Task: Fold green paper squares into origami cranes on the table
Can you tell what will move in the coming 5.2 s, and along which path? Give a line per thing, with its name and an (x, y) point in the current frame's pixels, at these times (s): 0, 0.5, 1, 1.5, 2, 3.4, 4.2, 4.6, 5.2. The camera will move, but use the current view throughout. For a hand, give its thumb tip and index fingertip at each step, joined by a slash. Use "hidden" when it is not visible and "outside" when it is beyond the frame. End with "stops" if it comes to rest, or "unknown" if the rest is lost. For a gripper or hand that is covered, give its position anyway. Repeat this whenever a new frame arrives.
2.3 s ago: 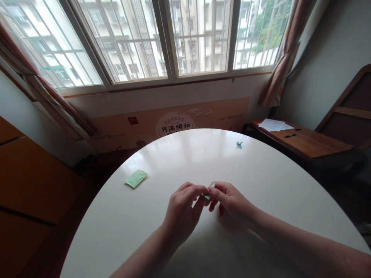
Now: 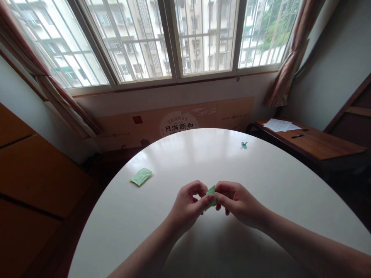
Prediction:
folded green origami paper: (212, 195) (213, 205) (214, 198) (210, 194) (210, 192) (208, 195) (209, 191) stops
left hand: (216, 194)/(207, 201) (213, 190)/(207, 195) (213, 192)/(211, 188) (211, 188)/(207, 185) (209, 189)/(206, 182) (206, 200)/(213, 198) (207, 184)/(206, 185) (207, 185)/(204, 184) (215, 192)/(214, 193)
right hand: (210, 196)/(212, 203) (209, 197)/(212, 205) (211, 194)/(212, 201) (212, 188)/(210, 200) (209, 196)/(207, 194) (213, 203)/(206, 178) (212, 198)/(212, 196) (213, 198)/(212, 197) (211, 194)/(212, 189)

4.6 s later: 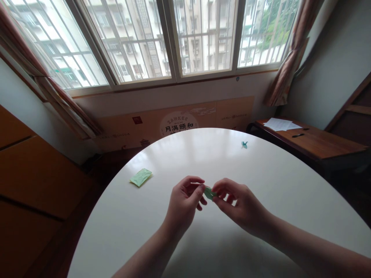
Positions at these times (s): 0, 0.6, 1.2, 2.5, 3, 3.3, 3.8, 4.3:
folded green origami paper: (209, 192) (209, 190) (213, 193) (212, 192) (212, 188) (215, 192) (211, 202) (212, 201)
left hand: (207, 186)/(204, 184) (216, 193)/(214, 193) (214, 191)/(214, 196) (209, 190)/(207, 194) (210, 193)/(208, 198) (214, 196)/(211, 199) (210, 201)/(210, 202) (207, 205)/(208, 206)
right hand: (214, 199)/(212, 197) (212, 195)/(212, 190) (211, 196)/(210, 201) (210, 195)/(214, 201) (216, 185)/(215, 190) (215, 188)/(213, 190) (210, 200)/(209, 201) (211, 200)/(209, 201)

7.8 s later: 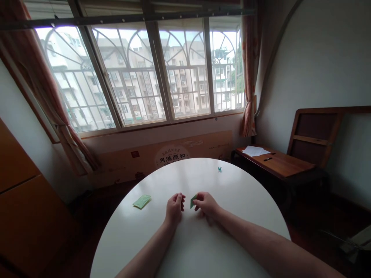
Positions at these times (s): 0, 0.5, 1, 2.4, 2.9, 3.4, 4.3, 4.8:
left hand: (184, 193)/(184, 193) (184, 193)/(185, 198) (185, 194)/(186, 201) (184, 196)/(185, 200) (185, 195)/(185, 199) (188, 194)/(188, 193) (190, 200)/(190, 200) (189, 199)/(191, 201)

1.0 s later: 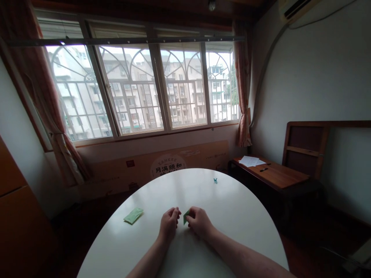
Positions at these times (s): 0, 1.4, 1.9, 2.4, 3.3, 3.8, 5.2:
left hand: (180, 207)/(181, 216) (179, 210)/(179, 214) (180, 209)/(180, 213) (183, 208)/(183, 207) (185, 214)/(185, 214) stops

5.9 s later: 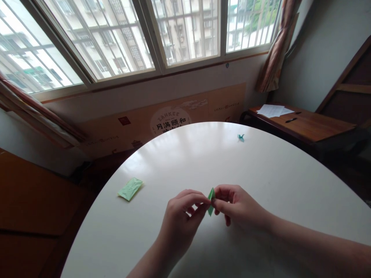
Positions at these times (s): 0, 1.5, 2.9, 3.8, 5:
folded green origami paper: (211, 201) (212, 199) (212, 198) (207, 193) (211, 203)
left hand: (205, 205)/(210, 207) (214, 202)/(213, 209) (208, 196)/(211, 201) (211, 200)/(211, 207) (207, 204)/(209, 207)
right hand: (210, 206)/(209, 208) (210, 200)/(211, 206) (209, 207)/(208, 211) (210, 199)/(206, 200) (207, 205)/(206, 212)

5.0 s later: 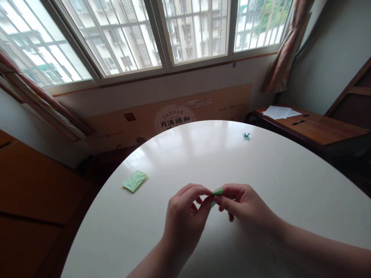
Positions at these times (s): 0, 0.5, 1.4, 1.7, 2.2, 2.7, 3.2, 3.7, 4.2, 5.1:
left hand: (212, 197)/(214, 200) (213, 194)/(210, 192) (214, 199)/(211, 195) (210, 201)/(212, 197) (213, 197)/(211, 198) (219, 195)/(214, 199) (218, 192)/(211, 200) (218, 195)/(213, 201) (221, 196)/(219, 203) (217, 196)/(215, 205)
right hand: (212, 198)/(211, 205) (212, 200)/(210, 206) (213, 202)/(210, 207) (212, 202)/(208, 203) (214, 201)/(209, 201) (215, 200)/(214, 206) (213, 200)/(209, 204) (214, 201)/(211, 206) (216, 195)/(213, 198) (215, 205)/(215, 213)

